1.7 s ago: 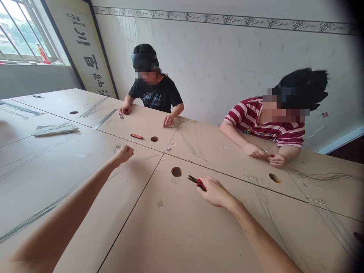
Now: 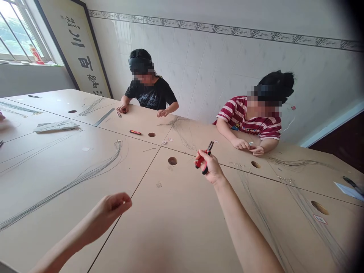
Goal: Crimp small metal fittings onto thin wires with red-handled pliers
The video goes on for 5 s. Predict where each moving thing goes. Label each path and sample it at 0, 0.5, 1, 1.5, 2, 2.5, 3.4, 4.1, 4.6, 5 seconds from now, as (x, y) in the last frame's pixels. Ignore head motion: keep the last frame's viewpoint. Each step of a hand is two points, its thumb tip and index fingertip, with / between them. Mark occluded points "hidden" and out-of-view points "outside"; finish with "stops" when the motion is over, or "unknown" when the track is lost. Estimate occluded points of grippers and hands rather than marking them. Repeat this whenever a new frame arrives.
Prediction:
red-handled pliers: (206, 156) (220, 159) (218, 168) (213, 163) (213, 158) (218, 162) (231, 160) (228, 157) (227, 158) (217, 162)
thin metal wire: hidden hidden (179, 229) (180, 227) (182, 224) (180, 225) (183, 210) (182, 215) (182, 215) (185, 209)
right hand: (198, 150)/(199, 154) (213, 154)/(214, 159) (210, 165)/(215, 172) (207, 161)/(209, 167) (207, 156)/(209, 163) (209, 162)/(209, 166) (218, 153)/(216, 158) (215, 153)/(211, 154) (218, 153)/(218, 160) (211, 160)/(212, 165)

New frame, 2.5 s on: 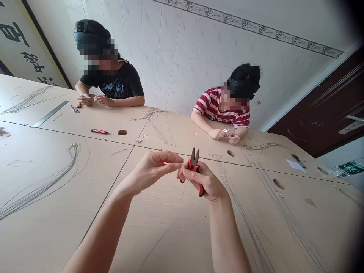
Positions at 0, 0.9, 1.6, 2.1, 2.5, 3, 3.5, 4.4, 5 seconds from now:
red-handled pliers: (193, 168) (208, 164) (204, 162) (204, 162) (193, 168) (193, 169) (196, 167) stops
thin metal wire: (159, 240) (162, 223) (163, 227) (163, 226) (165, 216) (169, 208) stops
left hand: (182, 164)/(188, 167) (173, 154)/(175, 157) (181, 162)/(193, 158) (176, 159)/(187, 158) (178, 163)/(185, 162) (178, 164)/(179, 171) (179, 162)/(178, 169) (179, 160)/(177, 168) (180, 161)/(181, 167)
right hand: (183, 170)/(184, 174) (193, 157)/(191, 163) (190, 159)/(186, 159) (193, 157)/(193, 165) (186, 166)/(187, 172) (186, 169)/(187, 175) (186, 166)/(186, 172) (186, 164)/(187, 170) (187, 163)/(189, 171)

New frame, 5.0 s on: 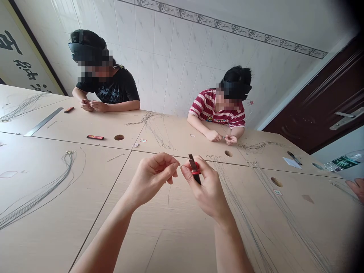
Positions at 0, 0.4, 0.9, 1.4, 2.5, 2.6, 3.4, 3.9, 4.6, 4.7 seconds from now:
red-handled pliers: (195, 169) (193, 170) (192, 173) (192, 175) (194, 171) (194, 172) (194, 171) (194, 170) (210, 163) (210, 162)
thin metal wire: (167, 214) (168, 214) (168, 214) (169, 214) (167, 212) (167, 212) (168, 211) (162, 208) (188, 179) (189, 178)
left hand: (177, 165)/(178, 171) (176, 169)/(177, 174) (177, 171)/(177, 176) (176, 174)/(177, 177) (175, 165)/(174, 172) (175, 166)/(174, 172) (177, 166)/(176, 171) (170, 154)/(173, 160) (193, 192)/(194, 219) (200, 212)/(191, 254)
right hand: (184, 167)/(187, 175) (185, 169)/(186, 175) (185, 171)/(189, 179) (184, 173)/(189, 180) (182, 167)/(186, 177) (183, 169)/(186, 177) (183, 169)/(186, 177) (183, 166)/(187, 175) (197, 157)/(197, 164) (199, 155)/(198, 163)

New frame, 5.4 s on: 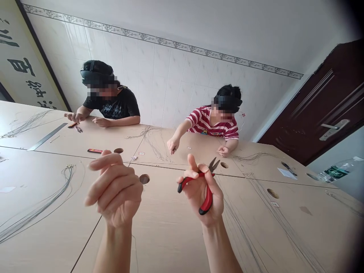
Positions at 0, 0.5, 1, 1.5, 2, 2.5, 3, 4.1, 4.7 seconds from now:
red-handled pliers: (204, 180) (192, 198) (198, 196) (207, 178) (194, 178) (183, 187) (199, 183) (203, 181) (201, 181)
thin metal wire: (135, 244) (127, 260) (145, 227) (183, 191) (177, 202) (151, 194) (167, 201) (171, 212) (188, 193)
left hand: (108, 152)/(118, 166) (110, 149)/(116, 142) (166, 156)/(179, 167) (185, 190)/(185, 226) (176, 214)/outside (134, 147)/(155, 147) (175, 162)/(188, 173) (185, 191)/(185, 213) (193, 212)/(179, 250)
right hand: (205, 169)/(201, 175) (178, 201)/(179, 206) (182, 196)/(183, 205) (203, 170)/(204, 177) (190, 169)/(192, 175) (171, 183)/(170, 190) (185, 177)/(184, 182) (191, 175)/(190, 182) (191, 174)/(190, 180)

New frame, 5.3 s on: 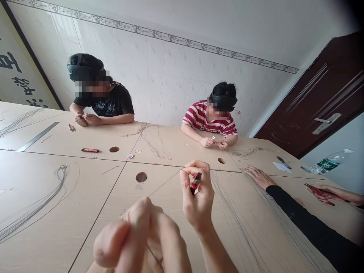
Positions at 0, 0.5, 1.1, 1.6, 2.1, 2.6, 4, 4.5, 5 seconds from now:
red-handled pliers: (195, 183) (189, 190) (186, 184) (185, 184) (187, 182) stops
thin metal wire: (165, 183) (146, 228) (171, 175) (171, 176) (171, 177) (153, 214) (154, 213) (150, 213) (170, 176)
left hand: (149, 204)/(181, 271) (160, 161)/(167, 160) (169, 177)/(171, 181) (167, 178)/(167, 185) stops
right hand: (186, 175)/(183, 178) (182, 179)/(178, 181) (176, 178)/(176, 182) (175, 180)/(177, 185) (175, 178)/(176, 185) (177, 177)/(179, 183) (175, 178)/(178, 186) (176, 180)/(176, 184) (177, 179)/(178, 183)

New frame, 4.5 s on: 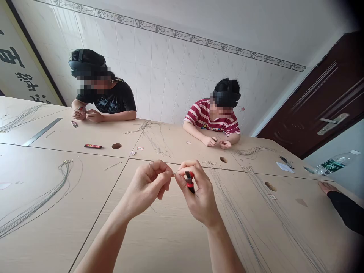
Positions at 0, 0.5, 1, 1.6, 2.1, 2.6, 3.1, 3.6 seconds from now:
thin metal wire: (154, 209) (173, 174) (156, 207) (155, 210) stops
left hand: (169, 173)/(169, 182) (170, 173)/(170, 180) (163, 180)/(168, 182) (166, 176)/(168, 182) stops

